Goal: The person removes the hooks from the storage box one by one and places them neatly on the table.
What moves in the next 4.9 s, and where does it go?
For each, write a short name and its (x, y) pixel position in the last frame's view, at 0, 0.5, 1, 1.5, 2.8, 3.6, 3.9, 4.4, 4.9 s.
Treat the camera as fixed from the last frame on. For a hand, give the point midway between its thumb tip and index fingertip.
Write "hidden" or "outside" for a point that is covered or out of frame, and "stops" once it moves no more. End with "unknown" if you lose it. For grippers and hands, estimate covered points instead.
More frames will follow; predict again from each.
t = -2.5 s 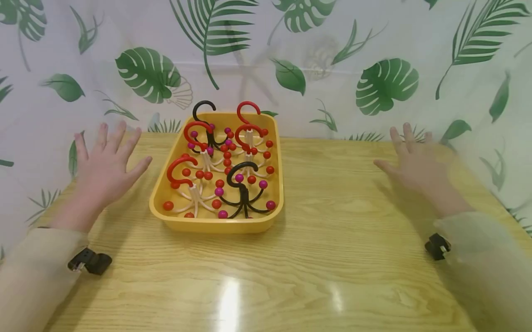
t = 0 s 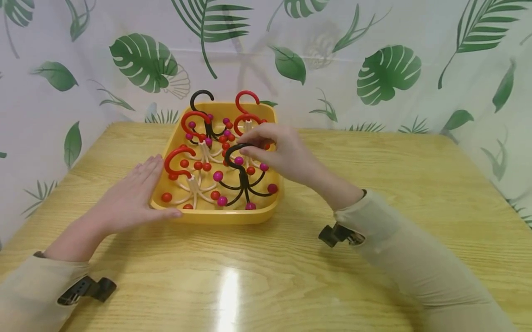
black hook with magenta beads: (244, 175) (266, 151) (309, 135) (315, 129) (297, 123) stops
right hand: (250, 151) (279, 114) (317, 100) (322, 100) (305, 99) (305, 86) (274, 88) (214, 137) (198, 159)

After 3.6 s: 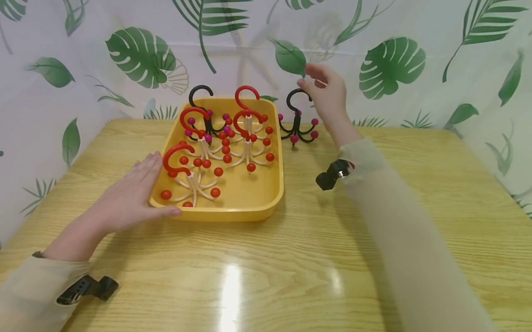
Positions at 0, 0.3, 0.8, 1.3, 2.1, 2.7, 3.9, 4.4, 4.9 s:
red and cream hook: (191, 178) (191, 178) (191, 178) (191, 178) (191, 180) (186, 172) (270, 123) (320, 118) (342, 115)
right hand: (306, 80) (274, 83) (213, 134) (197, 156) (203, 157) (194, 149) (286, 87) (332, 82) (351, 84)

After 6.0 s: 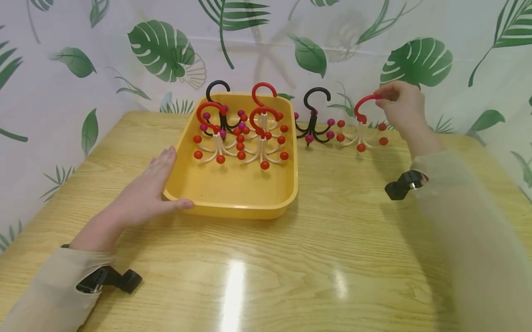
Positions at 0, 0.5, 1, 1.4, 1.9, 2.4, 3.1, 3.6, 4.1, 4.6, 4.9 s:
red and cream hook: (263, 140) (263, 140) (263, 140) (263, 140) (263, 140) (263, 140) (262, 140) (264, 129) (290, 113) (324, 128) (328, 136)
right hand: (376, 102) (377, 103) (379, 107) (378, 107) (359, 85) (286, 108) (275, 117) (282, 105) (312, 83) (342, 98) (346, 109)

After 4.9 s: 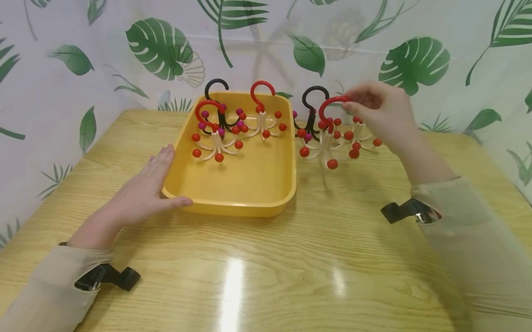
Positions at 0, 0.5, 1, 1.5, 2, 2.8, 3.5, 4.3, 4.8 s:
red and cream hook: (327, 135) (320, 148) (315, 153) stops
red and cream hook: (216, 135) (216, 135) (216, 135) (216, 135) (216, 135) (216, 135) (216, 135) (214, 142) (213, 148)
right hand: (344, 107) (338, 122) (332, 127) (332, 130) (333, 130) (316, 112) (234, 95) (222, 119) (218, 121)

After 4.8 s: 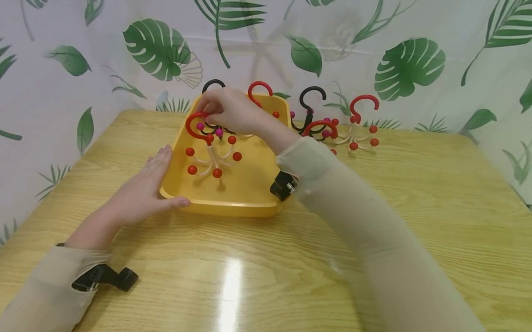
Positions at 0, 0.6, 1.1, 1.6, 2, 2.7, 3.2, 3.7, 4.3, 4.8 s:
red and cream hook: (211, 148) (227, 146) (264, 145) (311, 148) (357, 143) (375, 159) (372, 159) stops
right hand: (215, 121) (231, 111) (273, 105) (330, 106) (378, 96) (387, 124) (384, 128) (385, 128) (387, 132) (389, 135)

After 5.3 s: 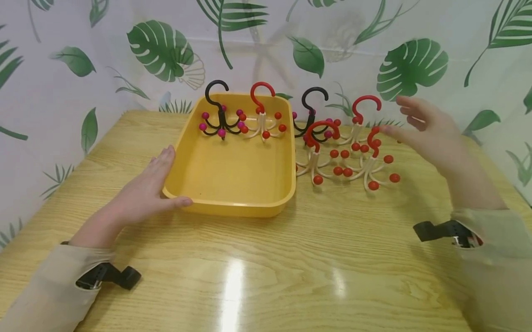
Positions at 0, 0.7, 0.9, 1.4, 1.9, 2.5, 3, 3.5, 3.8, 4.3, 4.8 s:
red and cream hook: (262, 114) (262, 114) (262, 114) (262, 114) (262, 114) (261, 116) (262, 113) (270, 128) (296, 145) (328, 179) (328, 198)
right hand: (386, 114) (296, 95) (274, 90) (257, 80) (269, 83) (272, 97) (269, 88) (283, 92) (307, 106) (340, 139) (338, 164)

